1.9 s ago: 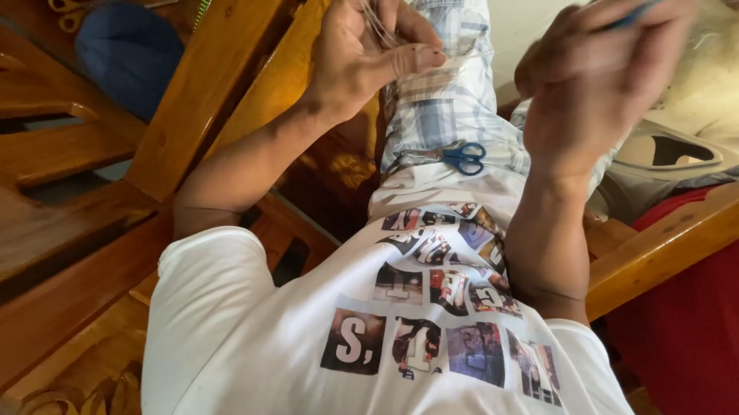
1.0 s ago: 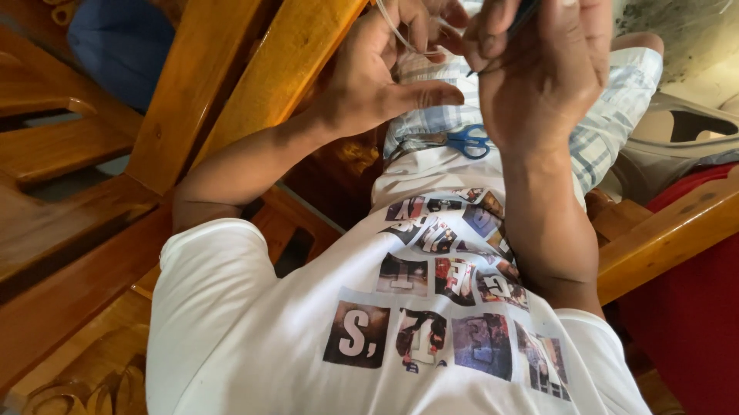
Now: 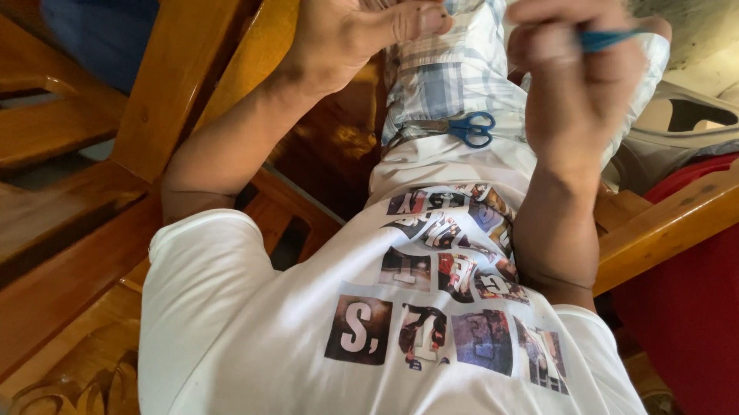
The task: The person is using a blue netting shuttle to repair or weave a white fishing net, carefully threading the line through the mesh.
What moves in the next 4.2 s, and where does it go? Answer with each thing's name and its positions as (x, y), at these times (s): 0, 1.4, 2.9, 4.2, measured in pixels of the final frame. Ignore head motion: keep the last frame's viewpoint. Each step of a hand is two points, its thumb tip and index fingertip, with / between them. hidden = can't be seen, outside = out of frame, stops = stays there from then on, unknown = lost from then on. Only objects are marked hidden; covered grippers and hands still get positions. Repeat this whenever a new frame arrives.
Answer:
blue netting shuttle: (589, 40) (533, 18) (486, 66) (494, 82)
white fishing net with line: (387, 5) (393, 20) (357, 11) (356, 10)
left hand: (438, 28)/(430, 16) (430, 55)/(417, 20) (413, 31)/(389, 12) (415, 40)/(361, 10)
right hand: (544, 32)/(532, 18) (556, 12)/(501, 11) (434, 29)/(442, 28) (441, 17)/(451, 22)

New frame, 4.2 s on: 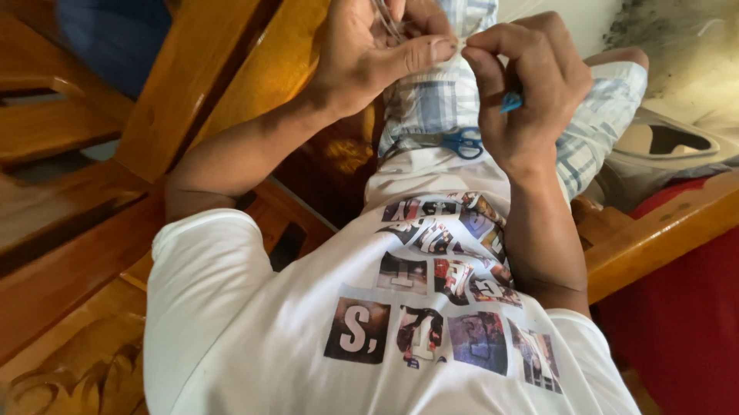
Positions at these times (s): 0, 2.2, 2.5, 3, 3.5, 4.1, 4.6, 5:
blue netting shuttle: (512, 101) (528, 54) (507, 21) (499, 50) (500, 44) (504, 45) (524, 36) (538, 45)
white fishing net with line: (390, 21) hidden (346, 9) (357, 18) (317, 12) (324, 40) (336, 25) (361, 25)
right hand: (468, 37)/(477, 43) (497, 47)/(498, 45) (462, 31)/(463, 22) (447, 43)/(448, 30) (446, 45)/(448, 33) (450, 66)/(453, 54) (462, 51)/(465, 37) (482, 45)/(483, 33)

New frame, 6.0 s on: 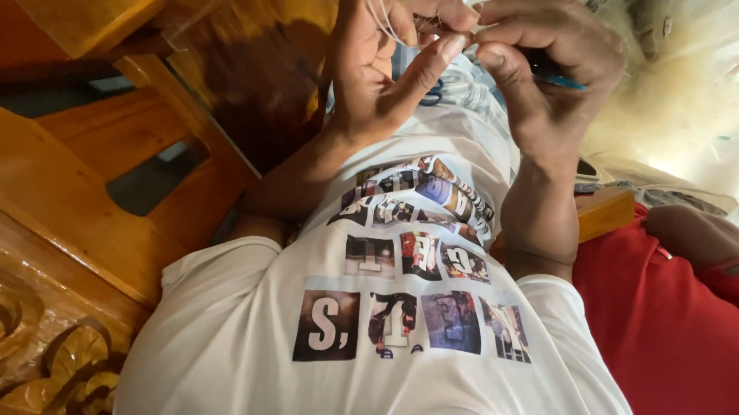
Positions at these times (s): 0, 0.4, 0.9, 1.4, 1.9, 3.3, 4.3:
blue netting shuttle: (548, 77) (550, 78) (569, 58) (586, 25) (495, 40) (507, 57) (639, 215)
white fishing net with line: (404, 25) (405, 32) (416, 29) (387, 19) (395, 16) (411, 14) (397, 33)
left hand: (453, 51)/(408, 40) (452, 54)/(410, 44) (466, 56)/(423, 39) (453, 48)/(411, 42) (452, 52)/(408, 41) (485, 59)/(429, 45) (467, 60)/(420, 65)
right hand: (471, 49)/(486, 40) (474, 71)/(483, 59) (479, 58)/(492, 50) (585, 54)/outside (492, 34)/(509, 34) (504, 59)/(510, 49) (577, 201)/(610, 206)

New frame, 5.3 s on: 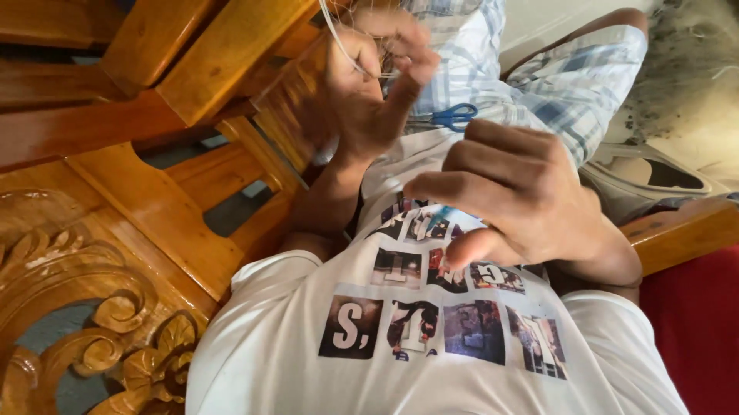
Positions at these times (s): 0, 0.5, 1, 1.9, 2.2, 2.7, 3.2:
blue netting shuttle: (448, 213) (485, 35) (441, 6) (401, 136) (392, 158) hidden hidden
white fishing net with line: (364, 58) (370, 46) (361, 11) outside (363, 3) (348, 9) outside
left hand: (432, 64)/(379, 61) (403, 43)/(373, 51) (406, 22)/(383, 27) (438, 14)/(386, 31) (432, 23)/(383, 41) (422, 38)/(382, 50) (393, 17)/(364, 29)
right hand: (443, 244)/(425, 180) (457, 21)/(476, 27) (405, 24)/outside (395, 143)/(371, 133) (382, 160)/(364, 161) (482, 165)/(466, 145) (446, 139)/(436, 133)

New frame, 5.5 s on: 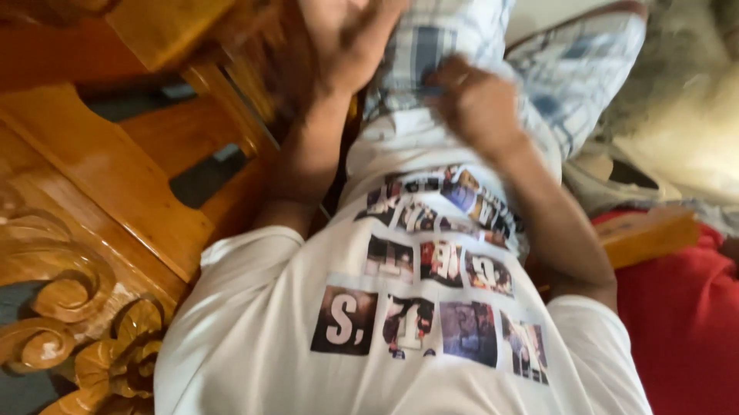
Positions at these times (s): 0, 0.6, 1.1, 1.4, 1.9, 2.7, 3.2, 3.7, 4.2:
blue netting shuttle: hidden (493, 108) (533, 77) (524, 75) (528, 87) (583, 34) outside outside outside
blue-handled scissors: (436, 86) (472, 104) (478, 64) (481, 45) (468, 102) (428, 114) stops
white fishing net with line: hidden outside (384, 11) (387, 11) outside outside outside outside outside
right hand: (435, 86)/(437, 80) (463, 104)/(449, 68) (449, 56)/(476, 49) (455, 40)/(473, 31) (448, 85)/(469, 77) (559, 41)/(524, 48) outside outside (719, 73)/(674, 25)

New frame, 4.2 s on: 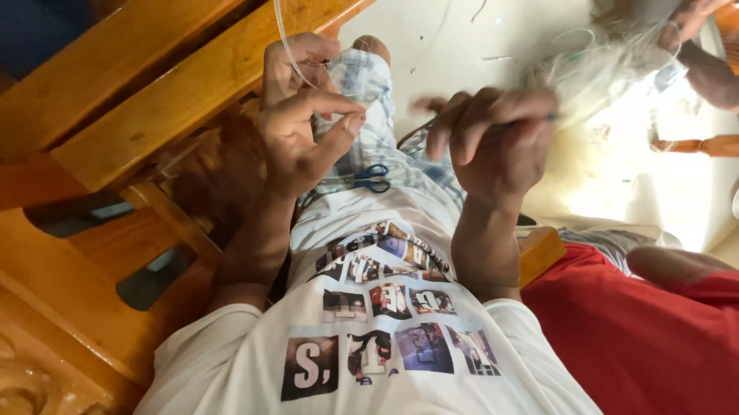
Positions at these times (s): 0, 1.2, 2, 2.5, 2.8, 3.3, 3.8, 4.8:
blue netting shuttle: (525, 120) (452, 109) (426, 110) (425, 119) (422, 119) (426, 113) (413, 114) (403, 120)
white fishing net with line: (323, 78) (347, 94) (341, 96) (354, 111) (354, 112) hidden hidden (303, 120)
left hand: (361, 118)/(361, 114) (332, 95)/(328, 55) (342, 102)/(310, 70) (335, 111)/(340, 102) (327, 115)/(344, 117) unknown
right hand: (516, 130)/(482, 106) (385, 95)/(396, 87) (357, 106)/(371, 99) (377, 111)/(387, 108) (381, 113)/(389, 109) (384, 106)/(404, 109) (378, 109)/(388, 100) (370, 104)/(371, 100)

